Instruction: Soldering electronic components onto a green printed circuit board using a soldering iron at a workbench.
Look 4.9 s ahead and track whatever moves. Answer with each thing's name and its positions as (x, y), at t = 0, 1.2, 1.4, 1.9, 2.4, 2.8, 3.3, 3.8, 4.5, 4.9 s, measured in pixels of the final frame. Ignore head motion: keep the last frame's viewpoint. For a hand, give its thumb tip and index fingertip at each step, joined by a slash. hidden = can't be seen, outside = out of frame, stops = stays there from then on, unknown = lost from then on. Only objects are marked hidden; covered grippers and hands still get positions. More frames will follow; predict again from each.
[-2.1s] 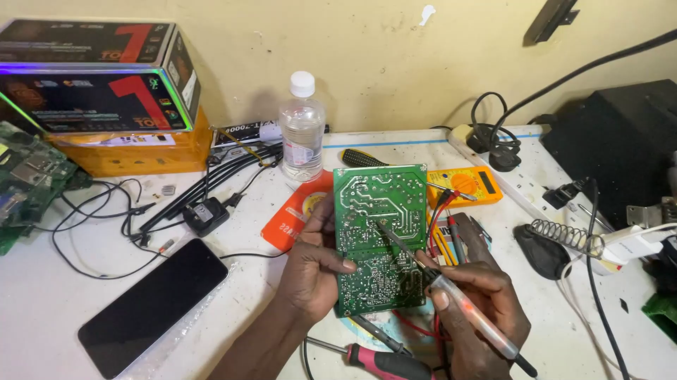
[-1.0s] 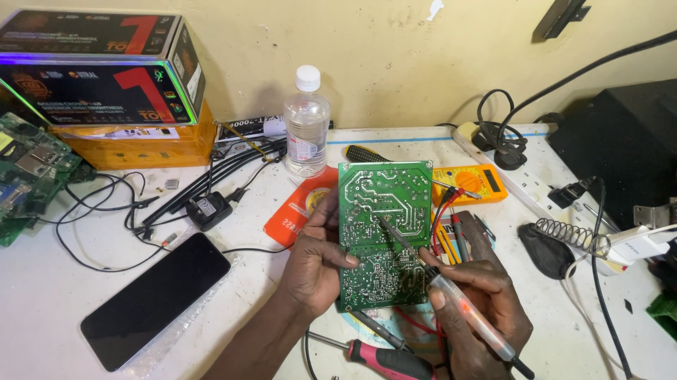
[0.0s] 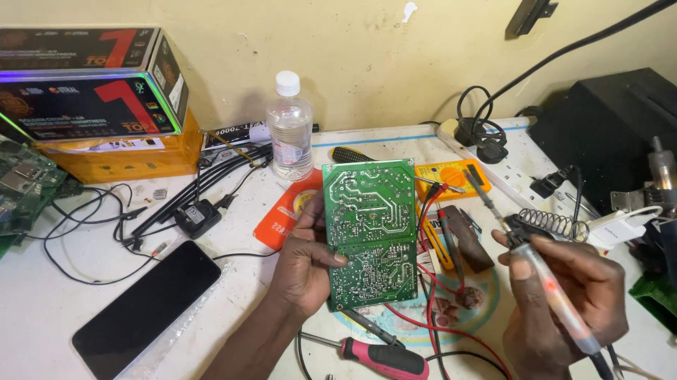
soldering iron with translucent handle: (536, 270) (502, 269) (502, 270) (500, 273) (501, 274) (498, 277) (509, 269) (505, 269) (516, 261) (462, 281)
right hand: (521, 256)/(548, 243) (491, 256)/(499, 260) (488, 258)/(497, 260) (483, 261)/(490, 257) (485, 262)/(492, 257) (477, 263)/(488, 256) (503, 257)/(503, 262) (497, 255)/(509, 268) (508, 251)/(514, 251) (446, 280)/(460, 264)

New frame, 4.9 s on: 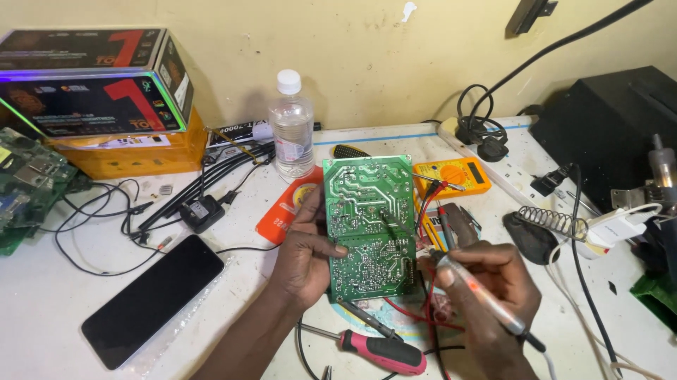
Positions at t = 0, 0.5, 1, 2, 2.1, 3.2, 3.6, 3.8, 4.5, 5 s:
green printed circuit board: (371, 229) (372, 230) (372, 228) (371, 228) (371, 228) (383, 243) stops
soldering iron with translucent handle: (457, 274) (430, 289) (428, 282) (423, 291) (423, 290) (449, 260) (444, 263) (442, 262) (448, 260) (449, 262)
small solder wire spool with yellow label: (304, 196) (304, 196) (304, 196) (304, 196) (304, 196) (309, 196) (311, 201) (313, 199) (299, 195) (291, 209)
left hand: (341, 249)/(331, 182) (340, 250)/(332, 181) (341, 250)/(333, 182) (342, 248)/(333, 180) (341, 247)/(332, 180) (307, 201)/(304, 178) (321, 216)/(305, 187) (320, 212)/(308, 183) (315, 204)/(311, 170) (312, 225)/(318, 189)
right hand: (441, 274)/(456, 258) (421, 277)/(435, 282) (423, 270)/(440, 286) (404, 286)/(415, 283) (405, 287)/(416, 278) (436, 255)/(443, 242) (431, 262)/(437, 244) (433, 260)/(436, 242) stops

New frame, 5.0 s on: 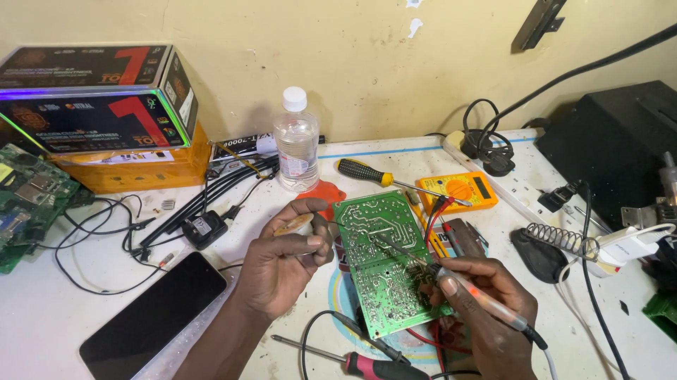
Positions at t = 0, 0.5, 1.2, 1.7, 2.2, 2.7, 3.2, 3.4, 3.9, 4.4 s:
soldering iron with translucent handle: (458, 284) (446, 296) (444, 298) (442, 297) (441, 296) (441, 297) (443, 297) stops
small solder wire spool with yellow label: (295, 226) (302, 231) (302, 232) (302, 232) (302, 232) (301, 232) (301, 232) (303, 232) (308, 234) (308, 235)
left hand: (318, 245)/(323, 207) (324, 249)/(334, 217) (325, 249)/(331, 217) (326, 250)/(332, 218) (327, 250)/(333, 218) (324, 250)/(332, 218) (322, 249)/(330, 216) (327, 251)/(333, 216) (333, 253)/(339, 221) (333, 252)/(339, 221)
right hand: (446, 281)/(444, 263) (436, 286)/(438, 288) (436, 282)/(438, 291) (433, 282)/(438, 291) (433, 283)/(438, 294) (431, 284)/(436, 294) (432, 282)/(440, 297) (442, 278)/(445, 291) stops

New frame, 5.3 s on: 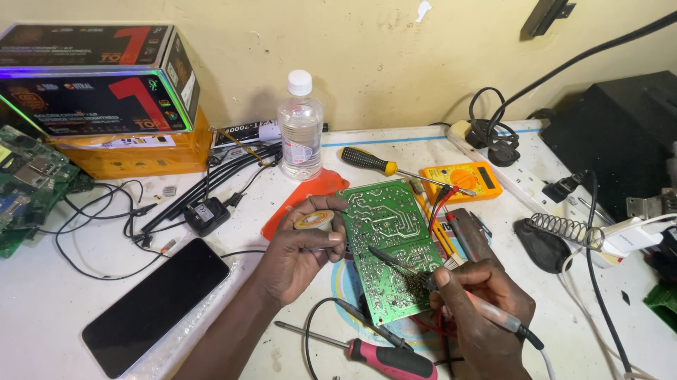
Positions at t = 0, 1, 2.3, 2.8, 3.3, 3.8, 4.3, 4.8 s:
green printed circuit board: (395, 249) (395, 249) (395, 249) (398, 246) (408, 244) (453, 263) (459, 260) (456, 267)
soldering iron with translucent handle: (451, 289) (450, 290) (539, 245) (482, 254) (578, 237) (527, 264) (531, 274) (551, 287)
small solder wire spool with yellow label: (314, 222) (315, 222) (317, 200) (305, 198) stops
left hand: (340, 239)/(345, 208) (340, 238)/(345, 207) (340, 223)/(321, 170) (393, 267)/(363, 248) (392, 260)/(373, 238) (417, 278)/(410, 231) (427, 275)/(420, 239) (417, 269)/(418, 236)
right hand: (441, 273)/(447, 287) (439, 273)/(448, 289) (528, 231)/(536, 228) (474, 251)/(475, 233) (577, 231)/(558, 224) (512, 270)/(512, 242) (505, 273)/(522, 250) (519, 278)/(519, 258)

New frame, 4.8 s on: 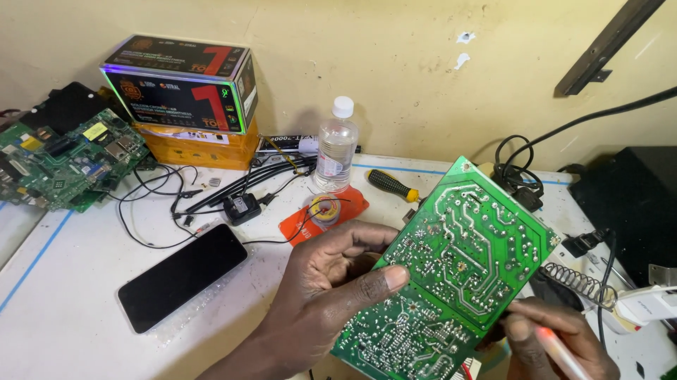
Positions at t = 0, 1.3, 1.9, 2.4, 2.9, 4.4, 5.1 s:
green printed circuit board: (444, 290) (439, 289) (440, 290) (439, 290) (435, 285) (432, 282) (420, 272)
soldering iron with translucent handle: (540, 332) (536, 357) (536, 352) (541, 351) (535, 349) (531, 352) (524, 350)
left hand: (402, 277)/(411, 253) (410, 287)/(412, 254) (412, 290)/(415, 255) (410, 289)/(414, 254) (410, 289)/(412, 256) (408, 285)/(410, 253) (394, 269)/(397, 238)
right hand: (509, 317)/(513, 300) (545, 335)/(482, 339) (544, 341)/(478, 316) (573, 360)/(547, 339) (564, 363)/(549, 349) (536, 368)/(552, 353) (530, 360)/(542, 348)

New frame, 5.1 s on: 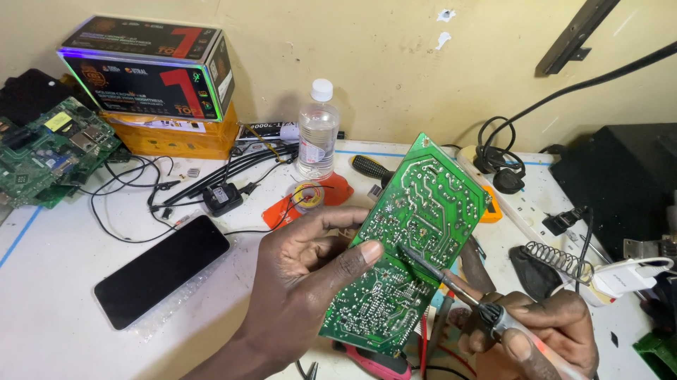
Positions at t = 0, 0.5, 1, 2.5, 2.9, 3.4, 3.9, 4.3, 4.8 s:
green printed circuit board: (404, 253) (405, 253) (394, 243) (378, 252) (374, 253) (374, 253) (379, 253) (381, 247) (376, 242)
soldering iron with translucent handle: (507, 326) (500, 324) (477, 321) (506, 294) (503, 289) (507, 286) (451, 284) (455, 284) (473, 282)
left hand: (377, 251)/(380, 221) (377, 251)/(380, 222) (368, 242)/(365, 216) (353, 245)/(346, 233) (312, 219)/(311, 228) (314, 214)/(298, 198) (366, 259)/(348, 241) (364, 266)/(344, 234) (361, 263)/(336, 238)
right hand: (513, 335)/(525, 323) (512, 335)/(506, 319) (487, 325)/(491, 323) (495, 290)/(522, 284) (493, 284)/(514, 282) (486, 277)/(501, 265) (417, 287)/(421, 261) (422, 290)/(430, 255) (480, 295)/(464, 252)

